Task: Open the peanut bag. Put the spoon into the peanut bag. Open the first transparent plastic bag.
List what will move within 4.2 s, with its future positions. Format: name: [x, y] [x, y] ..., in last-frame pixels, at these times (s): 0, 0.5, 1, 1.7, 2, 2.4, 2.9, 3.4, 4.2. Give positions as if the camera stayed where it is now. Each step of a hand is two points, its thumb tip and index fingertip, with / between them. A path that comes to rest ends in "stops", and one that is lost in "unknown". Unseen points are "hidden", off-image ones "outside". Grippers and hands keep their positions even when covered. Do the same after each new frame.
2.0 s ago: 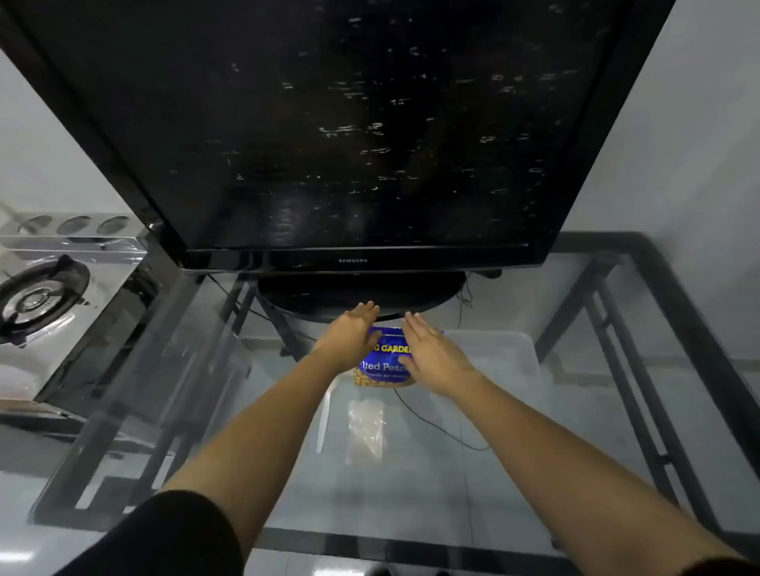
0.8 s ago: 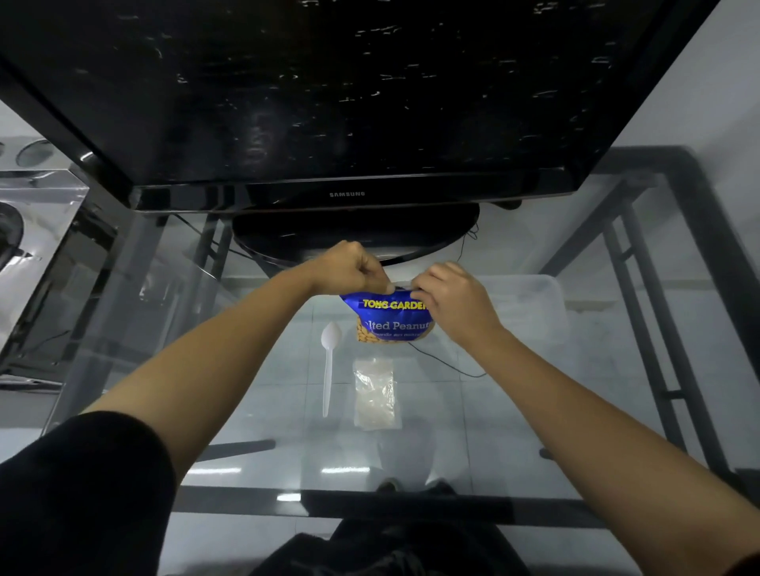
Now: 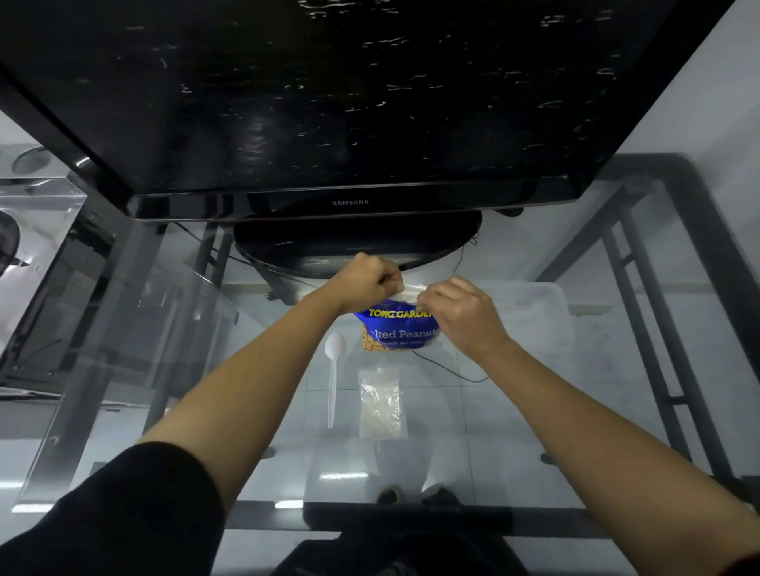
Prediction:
white plastic spoon: [332, 376] [332, 376] [332, 376] [330, 355] [341, 252] [377, 269] [383, 291] stops
small transparent plastic bag: [382, 403] [382, 403] [382, 403] [382, 403] [382, 403] [382, 403] [382, 403] [382, 403] [414, 388]
left hand: [397, 283]/[395, 288] [403, 266]/[397, 264] [392, 308]/[390, 273] [328, 383]/[324, 393] [318, 278]/[326, 267] [361, 242]/[354, 249] [380, 252]/[355, 236] [374, 391]/[372, 370] [377, 366]/[392, 369]
right hand: [414, 309]/[424, 301] [414, 336]/[421, 334] [412, 324]/[420, 276] [413, 316]/[429, 270] [414, 315]/[430, 269] [414, 316]/[431, 269] [415, 312]/[429, 269] [418, 407]/[426, 372] [472, 360]/[420, 367]

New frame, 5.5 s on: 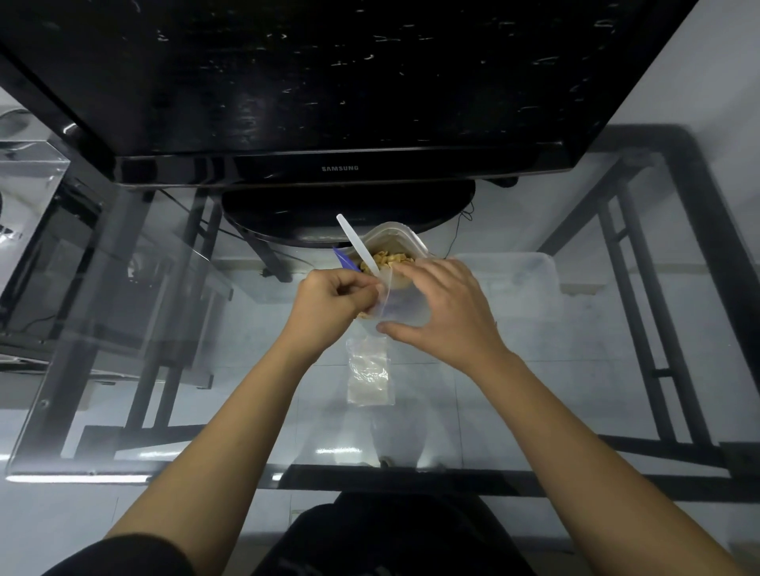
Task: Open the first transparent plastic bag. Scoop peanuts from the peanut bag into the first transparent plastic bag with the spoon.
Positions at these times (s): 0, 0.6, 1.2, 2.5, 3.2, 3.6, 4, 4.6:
white plastic spoon: [360, 246] [365, 255] [357, 266] [374, 193] [374, 248] [361, 242] [343, 244] [339, 223]
small transparent plastic bag: [404, 302] [426, 279] [431, 274] [416, 234] [432, 260] [440, 259] [437, 261] [422, 258]
left hand: [377, 290]/[384, 286] [359, 217]/[348, 217] [337, 238]/[343, 248] [353, 155]/[356, 171] [355, 218]/[360, 231] [327, 213]/[336, 223] [309, 215]/[318, 225] [296, 189]/[306, 196]
right hand: [377, 323]/[396, 264] [402, 296]/[419, 257] [412, 283]/[427, 253] [389, 238]/[414, 206] [412, 272]/[429, 246] [423, 272]/[441, 243] [414, 277]/[431, 244] [398, 273]/[419, 240]

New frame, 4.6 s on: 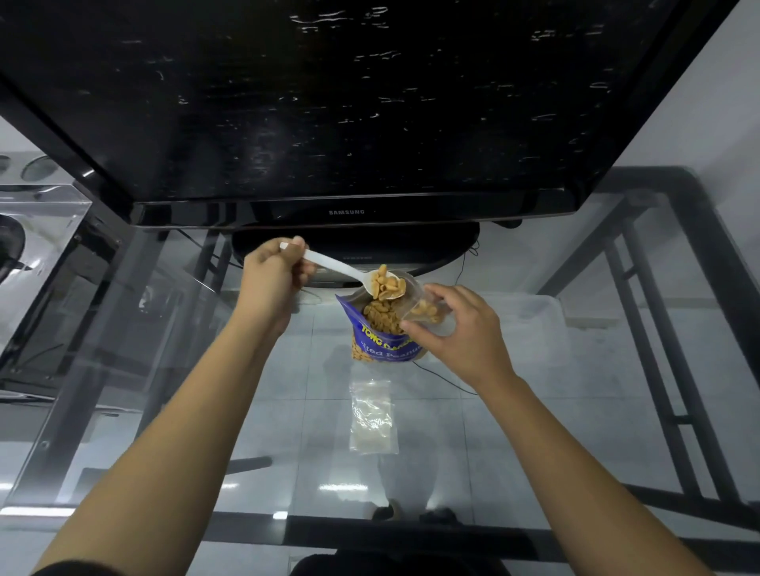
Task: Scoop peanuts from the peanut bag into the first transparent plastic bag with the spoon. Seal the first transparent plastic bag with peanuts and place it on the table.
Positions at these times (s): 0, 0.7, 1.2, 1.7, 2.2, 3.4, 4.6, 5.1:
white plastic spoon: [343, 268] [393, 255] [388, 257] [337, 239] [372, 315] [359, 305] stops
small transparent plastic bag: [424, 309] [409, 303] [409, 308] [423, 314] [459, 343] [548, 423] [537, 418] [537, 418]
left hand: [301, 239]/[310, 246] [392, 219]/[392, 232] [387, 216]/[390, 229] [314, 194]/[320, 207] [380, 288]/[370, 272] [533, 428]/[523, 434] [359, 403]/[358, 395] [366, 400]/[358, 396]
right hand: [400, 322]/[421, 288] [383, 304]/[409, 269] [399, 301]/[418, 272] [418, 296]/[437, 288] [459, 310]/[477, 313] [552, 400]/[552, 397] [387, 404]/[385, 382] [387, 397]/[389, 394]

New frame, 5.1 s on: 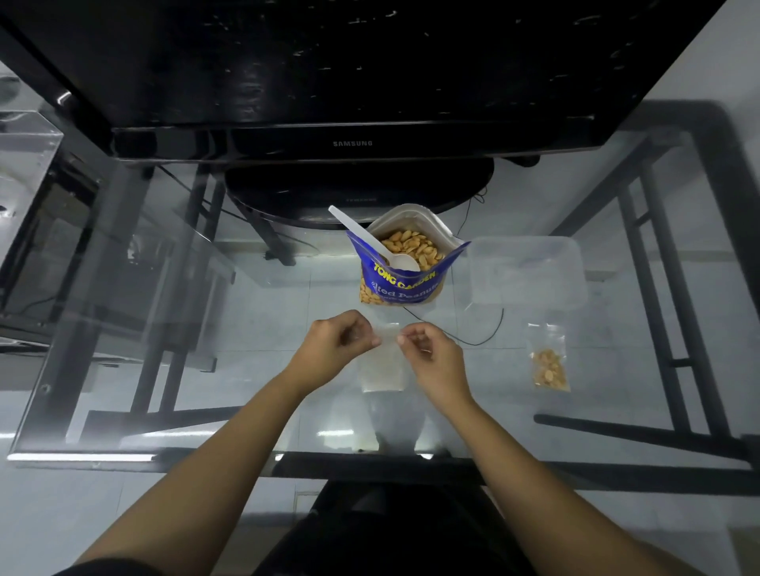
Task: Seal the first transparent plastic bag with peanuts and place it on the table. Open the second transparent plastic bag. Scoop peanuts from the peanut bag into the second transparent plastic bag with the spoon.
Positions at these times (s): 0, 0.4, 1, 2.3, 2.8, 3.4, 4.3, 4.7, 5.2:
white plastic spoon: [374, 241] [374, 241] [374, 241] [374, 241] [374, 241] [377, 236] [381, 234] [353, 208] [374, 134]
small transparent plastic bag: [387, 350] [418, 353] [426, 364] [428, 311] [424, 298] [457, 270] [476, 258] [449, 245] [440, 221]
left hand: [378, 341]/[369, 338] [377, 345]/[375, 328] [411, 350]/[424, 346] [380, 300]/[388, 300] [394, 288]/[403, 278] [361, 205]/[356, 218] [334, 221]/[342, 221] [303, 185]/[311, 182] [340, 81]/[348, 93]
right hand: [399, 339]/[401, 335] [440, 330]/[435, 327] [431, 341]/[442, 306] [458, 316]/[471, 265] [399, 320]/[417, 269] [427, 284]/[448, 245] [450, 274]/[472, 231] [423, 262]/[445, 222] [411, 233]/[442, 191]

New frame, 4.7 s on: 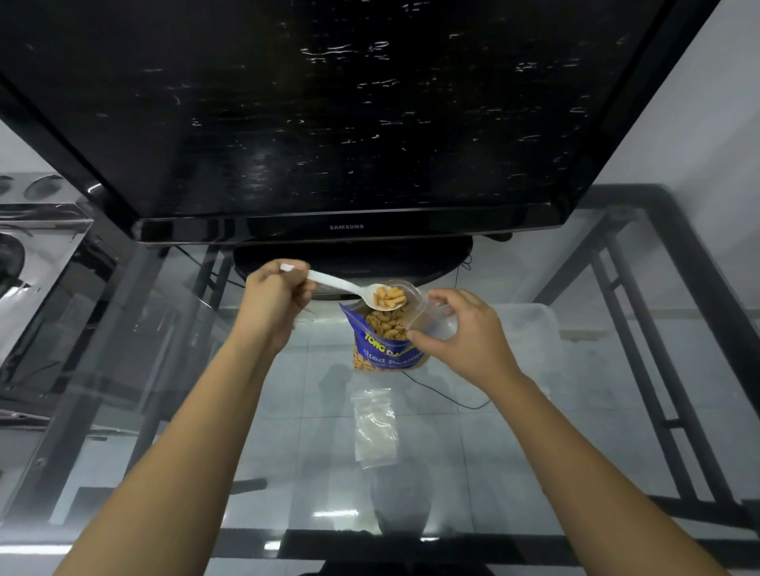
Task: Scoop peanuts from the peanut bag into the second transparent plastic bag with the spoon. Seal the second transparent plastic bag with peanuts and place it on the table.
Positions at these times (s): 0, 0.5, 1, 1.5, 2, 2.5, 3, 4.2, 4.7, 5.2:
white plastic spoon: [346, 285] [357, 237] [383, 309] [370, 303] [343, 276] [373, 265] [383, 257] [370, 293] [369, 316] [369, 316]
small transparent plastic bag: [430, 316] [419, 297] [441, 328] [447, 323] [427, 310] [416, 306] [407, 307] [449, 328] [477, 382] [483, 429]
left hand: [302, 268]/[309, 266] [330, 204]/[336, 212] [366, 293]/[373, 298] [333, 290]/[343, 290] [305, 258]/[314, 255] [344, 234]/[355, 237] [379, 221]/[383, 228] [348, 273]/[351, 275] [467, 375]/[458, 365] [479, 430]/[468, 424]
right hand: [407, 332]/[426, 296] [394, 308]/[420, 271] [421, 334]/[436, 307] [425, 333]/[441, 305] [404, 323]/[421, 290] [392, 316]/[408, 285] [397, 304]/[417, 275] [460, 314]/[457, 307] [483, 357]/[478, 353] [547, 421]/[540, 404]

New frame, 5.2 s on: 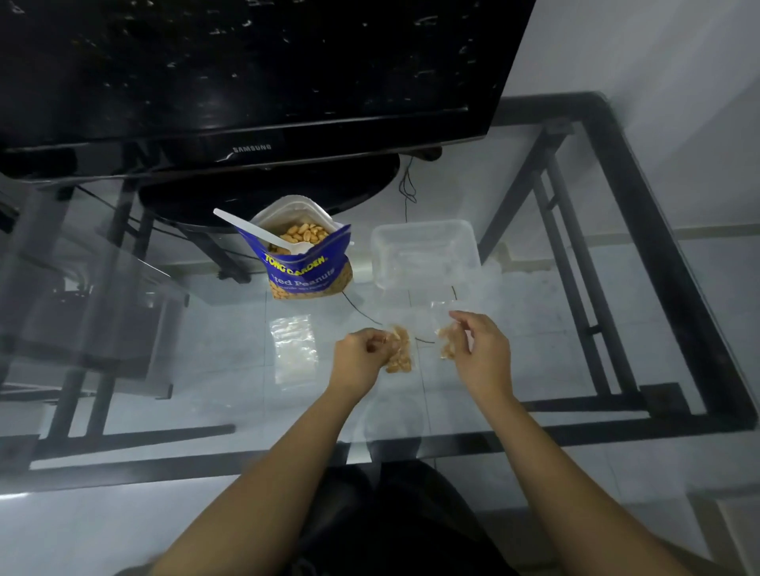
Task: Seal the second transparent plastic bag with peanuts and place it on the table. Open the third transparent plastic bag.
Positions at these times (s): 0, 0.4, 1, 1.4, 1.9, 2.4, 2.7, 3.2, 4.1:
small transparent plastic bag: [293, 349] [293, 349] [293, 349] [293, 349] [290, 350] [276, 349] [272, 316] [280, 294] [285, 271]
left hand: [394, 343]/[386, 339] [408, 359]/[406, 336] [341, 342]/[333, 321] [291, 353]/[285, 321] [287, 349]/[286, 339] [258, 321]/[277, 323] [265, 313]/[268, 297] [258, 281]/[262, 281] [276, 259]/[285, 259]
right hand: [457, 328]/[453, 314] [458, 356]/[449, 327] [404, 353]/[395, 331] [307, 345]/[308, 310] [301, 350]/[308, 325] [287, 325]/[311, 287] [289, 321]/[316, 266] [325, 295]/[340, 233] [271, 295]/[291, 245]

